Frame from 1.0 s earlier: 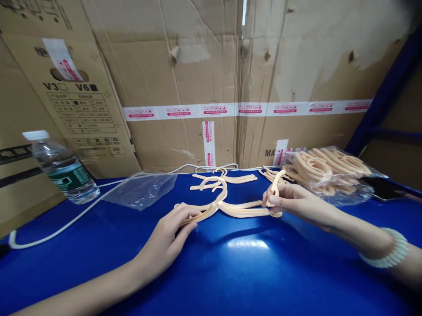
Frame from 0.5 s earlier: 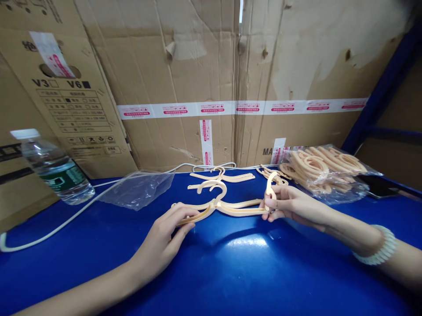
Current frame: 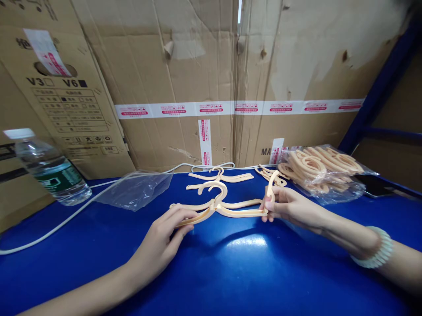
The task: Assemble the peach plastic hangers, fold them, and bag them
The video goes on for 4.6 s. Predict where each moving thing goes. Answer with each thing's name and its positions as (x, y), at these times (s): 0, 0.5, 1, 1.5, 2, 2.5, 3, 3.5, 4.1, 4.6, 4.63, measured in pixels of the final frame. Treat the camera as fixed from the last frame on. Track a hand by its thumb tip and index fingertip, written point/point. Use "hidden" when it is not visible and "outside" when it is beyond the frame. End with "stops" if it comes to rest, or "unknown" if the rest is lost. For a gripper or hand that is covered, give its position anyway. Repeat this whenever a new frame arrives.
peach plastic hanger: (215, 205) (215, 210) (212, 198) (212, 194) (216, 213) (217, 208) (215, 210) (217, 205) (218, 206) stops
peach hanger end piece: (270, 186) (272, 186) (275, 182) (275, 195) (279, 216) (278, 212) (276, 215) (276, 209) (281, 206) stops
left hand: (191, 222)/(200, 221) (190, 222)/(199, 222) (192, 220)/(200, 211) (183, 214)/(191, 209) (188, 230)/(186, 237) (182, 222)/(183, 228) (182, 220)/(184, 226) (184, 221)/(191, 220) (188, 212)/(196, 210) (203, 187)/(203, 182) (203, 187)/(204, 182)
right hand: (261, 204)/(270, 204) (260, 207)/(271, 206) (262, 195)/(260, 189) (277, 193)/(272, 191) (279, 214)/(282, 212) (279, 208)/(281, 208) (279, 208)/(282, 209) (278, 206)/(281, 207) (283, 176)/(281, 178) (270, 174)/(271, 171) (270, 175)/(271, 171)

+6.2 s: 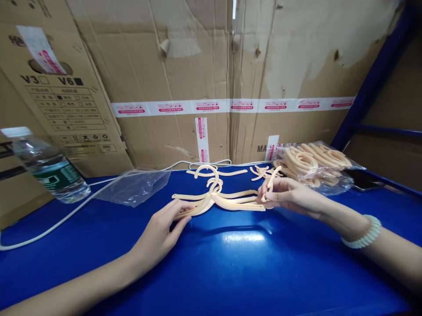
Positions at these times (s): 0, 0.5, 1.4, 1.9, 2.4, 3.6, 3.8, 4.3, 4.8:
peach plastic hanger: (212, 196) (211, 201) (211, 196) (216, 206) (214, 208) (216, 202) stops
peach hanger end piece: (271, 181) (268, 184) (271, 176) (278, 197) (278, 208) (275, 200) stops
peach hanger end piece: hidden hidden hidden hidden hidden hidden hidden (262, 174) (266, 165)
left hand: (190, 215)/(195, 212) (188, 216)/(194, 213) (191, 218)/(195, 213) (188, 223)/(193, 225) (182, 221)/(188, 227) (186, 206)/(193, 202) (187, 195)/(194, 190) (200, 178)/(202, 173) (206, 178)/(207, 173)
right hand: (264, 198)/(264, 196) (261, 201)/(266, 201) (261, 188)/(261, 185) (281, 196)/(283, 195) (284, 206)/(287, 208) (272, 175)/(270, 178) (271, 173)/(265, 176) (266, 176)/(259, 182) (260, 163)/(261, 166)

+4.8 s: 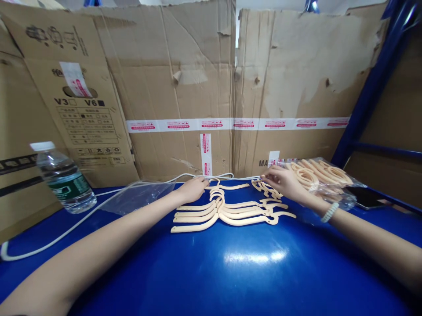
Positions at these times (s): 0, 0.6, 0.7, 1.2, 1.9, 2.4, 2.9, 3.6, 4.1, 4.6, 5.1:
peach plastic hanger: (219, 185) (219, 184) (219, 183) (220, 189) (214, 216) (214, 216) (213, 219) (212, 205) (215, 208) (216, 224) (220, 221)
peach hanger end piece: (268, 180) (264, 192) (267, 196) (276, 184) (272, 195) (267, 199) (266, 199) (274, 193) (277, 213) (277, 215) (277, 216)
left hand: (209, 191)/(210, 186) (210, 188)/(210, 183) (210, 186)/(209, 182) (201, 199)/(201, 199) (196, 227)/(204, 221) (196, 228)/(203, 221) (196, 227)/(204, 222) (197, 226)/(202, 219) (195, 227)/(199, 224) (196, 238)/(206, 229) (197, 233)/(207, 219)
right hand: (261, 178)/(262, 181) (269, 170)/(271, 180) (269, 174)/(272, 183) (266, 194)/(265, 190) (260, 208)/(267, 211) (259, 211)/(266, 214) (258, 215)/(267, 217) (263, 198)/(264, 200) (279, 213)/(283, 214) (255, 227)/(245, 208) (266, 202)/(259, 189)

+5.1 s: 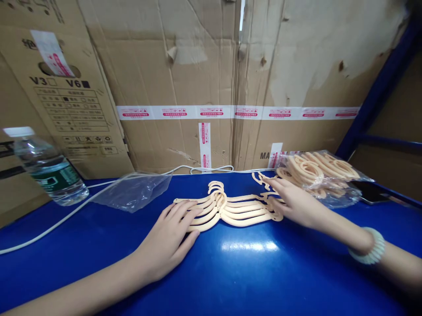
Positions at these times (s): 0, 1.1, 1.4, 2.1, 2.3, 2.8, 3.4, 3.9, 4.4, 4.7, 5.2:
peach plastic hanger: (220, 205) (220, 205) (220, 205) (220, 205) (220, 205) (223, 197) (225, 187) stops
peach plastic hanger: (219, 211) (219, 211) (219, 211) (219, 211) (219, 211) (223, 202) (225, 190) stops
peach plastic hanger: (219, 216) (220, 217) (220, 217) (220, 217) (220, 217) (223, 205) (225, 194) stops
peach plastic hanger: (220, 195) (220, 195) (220, 195) (220, 195) (220, 195) (222, 189) (223, 181) stops
peach plastic hanger: (220, 201) (220, 201) (220, 201) (220, 201) (220, 201) (222, 193) (225, 184) stops
peach hanger end piece: (277, 212) (277, 212) (277, 212) (277, 212) (277, 212) (279, 197) (275, 187) stops
pile of peach hanger end pieces: (266, 181) (267, 181) (267, 181) (250, 177) stops
left hand: (195, 228)/(205, 213) (196, 230)/(203, 217) (196, 230)/(204, 217) (195, 231)/(203, 217) (196, 232)/(203, 215) (219, 233)/(215, 201) (216, 224)/(212, 195) (202, 225)/(206, 209) (204, 228)/(209, 206) (204, 228)/(214, 211) (204, 232)/(220, 219)

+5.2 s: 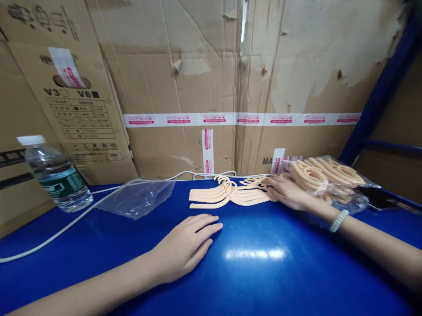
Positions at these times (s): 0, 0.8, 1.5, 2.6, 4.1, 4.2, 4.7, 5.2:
peach plastic hanger: (230, 199) (230, 199) (230, 199) (237, 195) (236, 201) (235, 194) (243, 193) (243, 194)
peach hanger end piece: (266, 185) (264, 183) (198, 215) (175, 195) (175, 197) (172, 194) (178, 195) (182, 193)
left hand: (208, 239)/(224, 226) (209, 241)/(225, 229) (212, 214)/(212, 225) (190, 199)/(185, 204) (194, 204)/(184, 209) (194, 204)/(182, 207) (194, 201)/(189, 204) (195, 199)/(193, 205)
right hand: (267, 187)/(261, 184) (267, 187)/(259, 184) (245, 228)/(232, 214) (257, 203)/(254, 205) (257, 204)/(254, 205) (256, 205)/(253, 208) (261, 198)/(260, 200) (261, 199)/(259, 200)

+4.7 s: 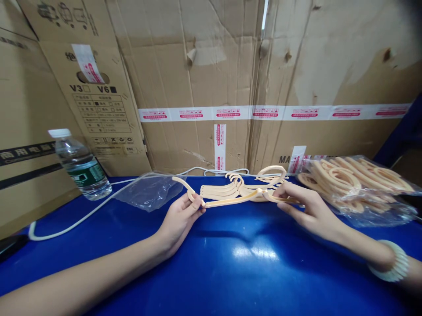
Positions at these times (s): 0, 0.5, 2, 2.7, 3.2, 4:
peach plastic hanger: (259, 193) (259, 194) (252, 203) (253, 177) (249, 222) (241, 204)
peach hanger end piece: (190, 190) (194, 189) (189, 192) (185, 182) (181, 226) (179, 212)
left hand: (206, 198)/(200, 201) (207, 197)/(204, 202) (207, 200)/(198, 206) (234, 262)/(243, 265) (232, 272)/(241, 251) (227, 252)/(233, 228)
right hand: (279, 200)/(278, 202) (279, 201)/(277, 202) (277, 207)/(272, 210) (278, 197)/(273, 198) (282, 231)/(282, 234) (301, 209)/(294, 207)

